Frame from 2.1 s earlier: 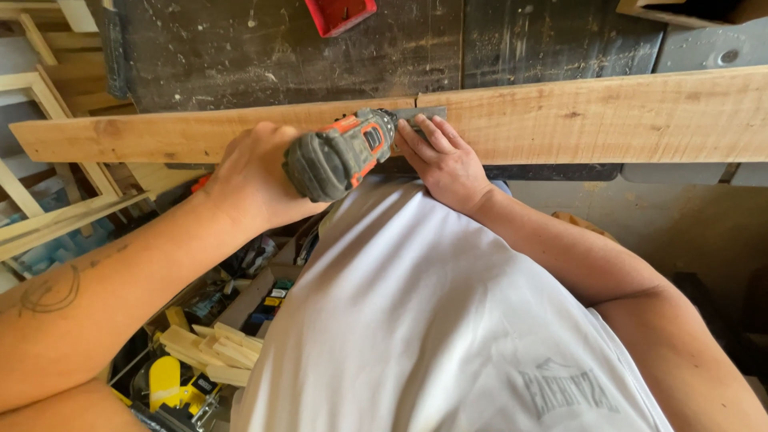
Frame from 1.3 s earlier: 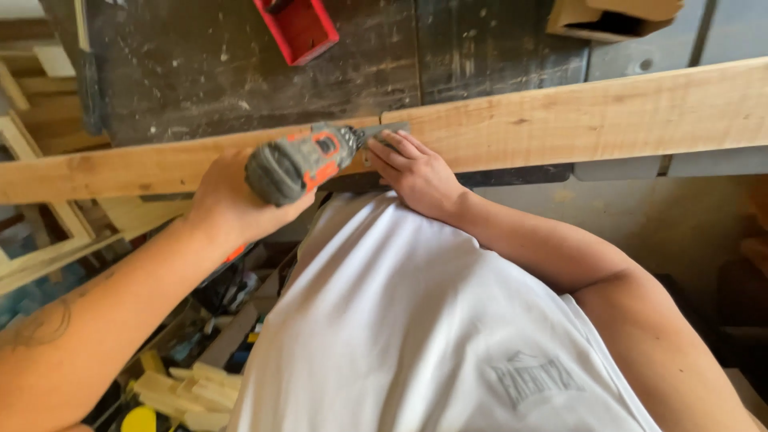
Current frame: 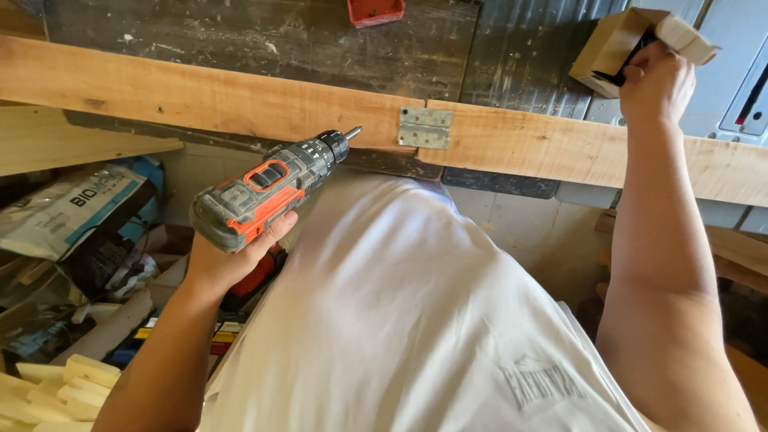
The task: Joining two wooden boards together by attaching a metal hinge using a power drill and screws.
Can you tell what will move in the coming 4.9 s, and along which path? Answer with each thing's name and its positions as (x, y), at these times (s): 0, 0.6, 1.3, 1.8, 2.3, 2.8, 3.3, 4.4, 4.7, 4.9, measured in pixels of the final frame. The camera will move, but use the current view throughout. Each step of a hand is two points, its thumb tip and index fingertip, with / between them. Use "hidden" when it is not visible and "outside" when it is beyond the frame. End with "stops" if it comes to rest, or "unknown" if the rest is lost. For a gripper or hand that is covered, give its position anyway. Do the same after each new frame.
gray and orange cordless drill: (264, 192) (214, 188) (297, 187) (295, 186) (318, 221) (321, 219) (382, 148) (464, 95) stops
small cardboard screw box: (624, 53) (613, 64) (634, 59) stops
black screw: hidden hidden hidden hidden (452, 141) (451, 149) (441, 114) hidden hidden hidden
left hand: (291, 215)/(285, 211) (239, 207)/(228, 232) (331, 201)/(314, 227) (337, 191)/(314, 205) (299, 208)/(309, 213) (342, 217)/(354, 201) (359, 173)/(337, 173) (422, 132)/(397, 127) (423, 132)/(397, 126) (430, 131)/(408, 122)
right hand: (637, 69)/(632, 68) (678, 41)/(659, 62) (471, 172)/(483, 107) (471, 155)/(487, 94) (463, 141)/(467, 135) (458, 144)/(466, 141) (439, 112)/(436, 109) (440, 116)/(445, 88) (437, 122)/(447, 84) (435, 132)/(447, 87)

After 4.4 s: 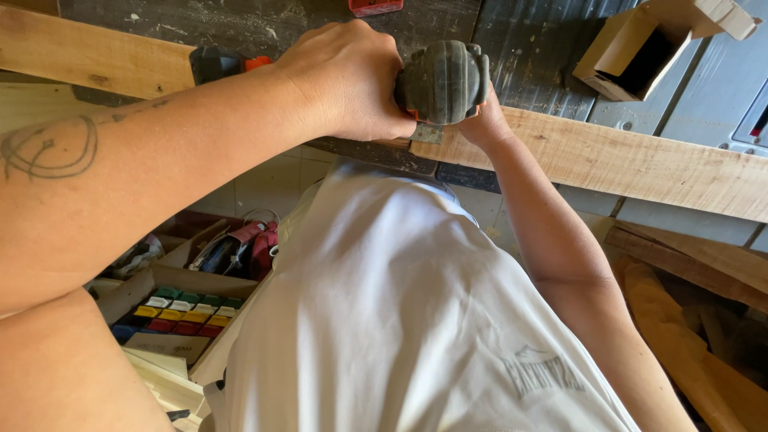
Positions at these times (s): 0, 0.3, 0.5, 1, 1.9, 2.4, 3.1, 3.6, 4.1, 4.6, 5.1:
gray and orange cordless drill: (439, 84) (439, 83) (445, 87) (452, 101) (448, 103) (440, 111) (417, 116) (400, 119) (360, 106) (272, 138) (260, 153)
black screw: hidden hidden hidden hidden hidden hidden hidden hidden hidden (550, 78) (424, 132)
left hand: (395, 119)/(372, 113) (396, 118)/(372, 112) (403, 119)/(385, 109) (412, 119)/(389, 120) (414, 117)/(389, 119) (417, 130)/(387, 116) (400, 138)/(384, 131) (403, 142)/(374, 132) (374, 141)/(366, 126) (292, 167)/(290, 166) (288, 173)/(269, 165)
right hand: (433, 110)/(439, 83) (431, 117)/(441, 78) (428, 127)/(441, 81) (422, 150)/(440, 128) (418, 147)/(440, 134) (417, 146)/(441, 130) (418, 157)/(430, 116) (418, 158)/(429, 119) (557, 97)/(555, 100) (558, 92)/(554, 71) (431, 135)/(425, 130)

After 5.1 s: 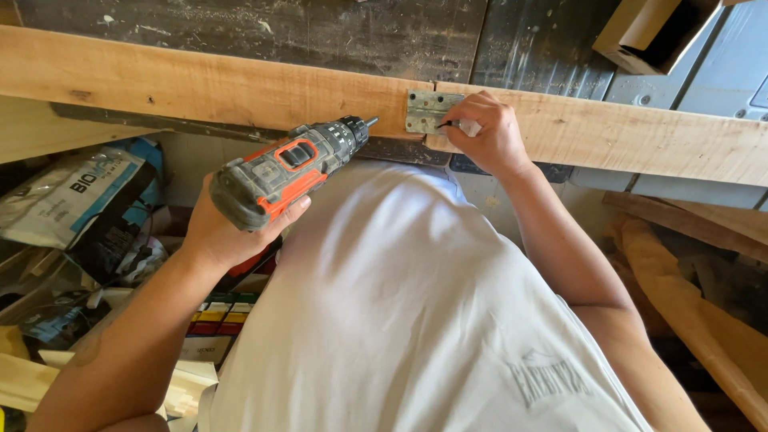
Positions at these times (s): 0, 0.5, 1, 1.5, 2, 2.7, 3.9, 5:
gray and orange cordless drill: (286, 172) (330, 182) (390, 166) (418, 170) (414, 170) (421, 167) (451, 166) (447, 149)
left hand: (318, 190)/(295, 182) (340, 200)/(311, 199) (369, 193)/(354, 195) (391, 196)/(381, 185) (386, 198)/(378, 180) (393, 193)/(386, 177) (421, 207)/(406, 165) (409, 198)/(408, 156)
right hand: (451, 125)/(445, 122) (442, 130)/(439, 123) (434, 129)/(437, 126) (431, 128)/(436, 129) (429, 131)/(436, 131) (427, 132)/(437, 132) (487, 181)/(473, 195) (489, 185)/(465, 179)

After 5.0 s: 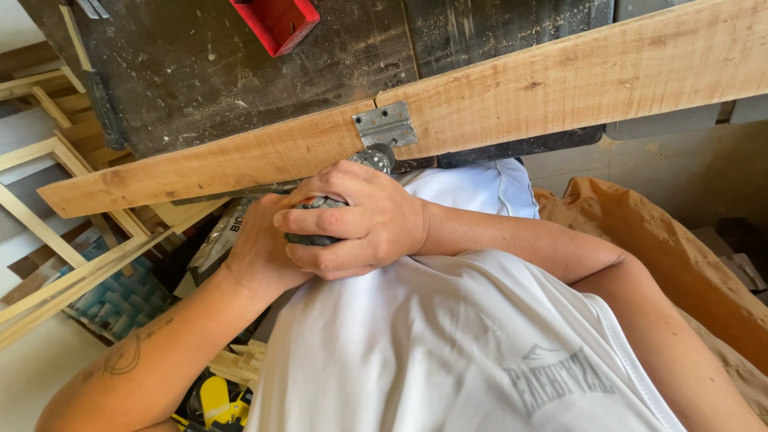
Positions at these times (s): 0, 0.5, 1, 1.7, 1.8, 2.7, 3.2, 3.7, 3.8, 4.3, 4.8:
gray and orange cordless drill: (334, 198) (320, 206) (239, 223) (245, 242) (245, 245) (257, 256) (290, 245) (304, 234) (306, 235) (314, 232) (320, 221)
black screw: hidden hidden hidden (422, 123) (414, 127) (384, 132) (379, 138) (373, 144) (374, 145) hidden hidden
left hand: (342, 238)/(340, 194) (326, 231)/(323, 197) (265, 240)/(268, 225) (270, 255)/(265, 244) (269, 259)/(265, 248) (285, 264)/(271, 273) (294, 267)/(277, 276) (298, 260)/(290, 255) (298, 261)/(291, 253) (304, 265)/(298, 241) (306, 254)/(296, 236)
right hand: (305, 260)/(295, 253) (489, 54)/(443, 58) outside (431, 115)/(417, 116) (419, 122)/(410, 122) (381, 131)/(386, 130) (372, 146)/(380, 137) stops

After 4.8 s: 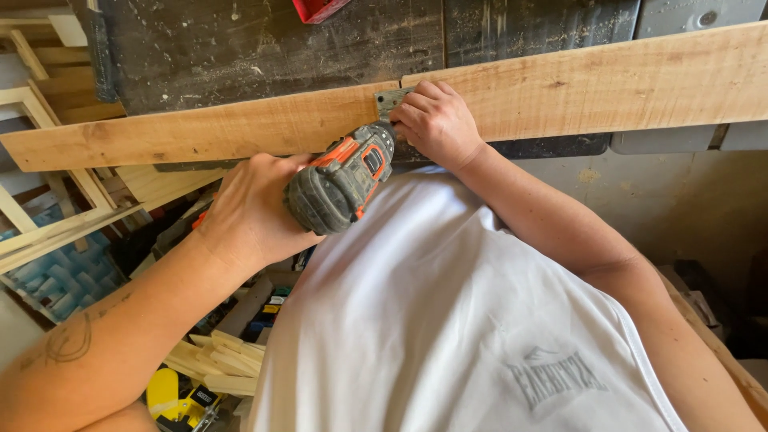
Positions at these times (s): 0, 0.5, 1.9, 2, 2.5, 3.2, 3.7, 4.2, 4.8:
gray and orange cordless drill: (341, 180) (336, 182) (355, 156) (354, 157) (300, 179) (230, 204) (237, 202) (241, 201) (248, 207)
left hand: (322, 211)/(313, 193) (331, 207)/(321, 192) (352, 201)/(349, 178) (350, 201)/(344, 181) (312, 202)/(308, 170) (255, 221)/(257, 220) (267, 224)/(265, 204) (270, 221)/(274, 200) (274, 226)/(276, 206)
right hand: (389, 124)/(399, 119) (409, 186)/(370, 166) (333, 208)/(315, 203) (332, 211)/(316, 205) (411, 163)/(411, 60) (461, 141)/(442, 65) (620, 3)/(623, 6) outside outside

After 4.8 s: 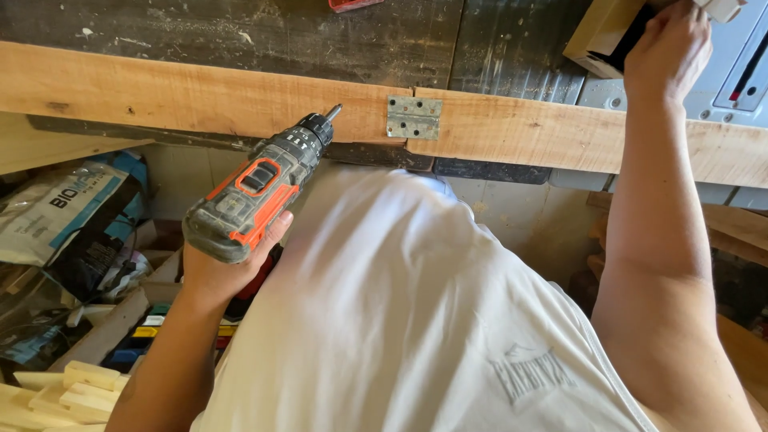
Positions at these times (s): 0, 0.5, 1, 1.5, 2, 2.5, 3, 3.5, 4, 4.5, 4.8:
gray and orange cordless drill: (254, 190) (259, 191) (262, 189) (265, 197) (290, 204) (378, 191) (397, 180) (415, 171) (424, 165) (463, 152) (456, 151)
black screw: hidden hidden (438, 196) (440, 121) (435, 125) (428, 129) (427, 128) (424, 129) (431, 129) hidden hidden
left hand: (285, 215)/(285, 193) (287, 215)/(281, 203) (291, 215)/(289, 205) (291, 217)/(299, 208) (319, 222)/(276, 239) (366, 216)/(364, 186) (383, 202)/(385, 182) (395, 203)/(387, 183) (406, 200)/(393, 179) (420, 192)/(416, 157) (406, 196)/(396, 172)
right hand: (667, 27)/(658, 25) (584, 87)/(593, 61) (448, 195)/(436, 187) (438, 122)/(436, 116) (437, 120)/(432, 123) (433, 125)/(429, 125) (429, 123)/(427, 125) (427, 122)/(427, 126) (434, 123)/(432, 126) (507, 232)/(472, 195) (517, 183)/(484, 187)

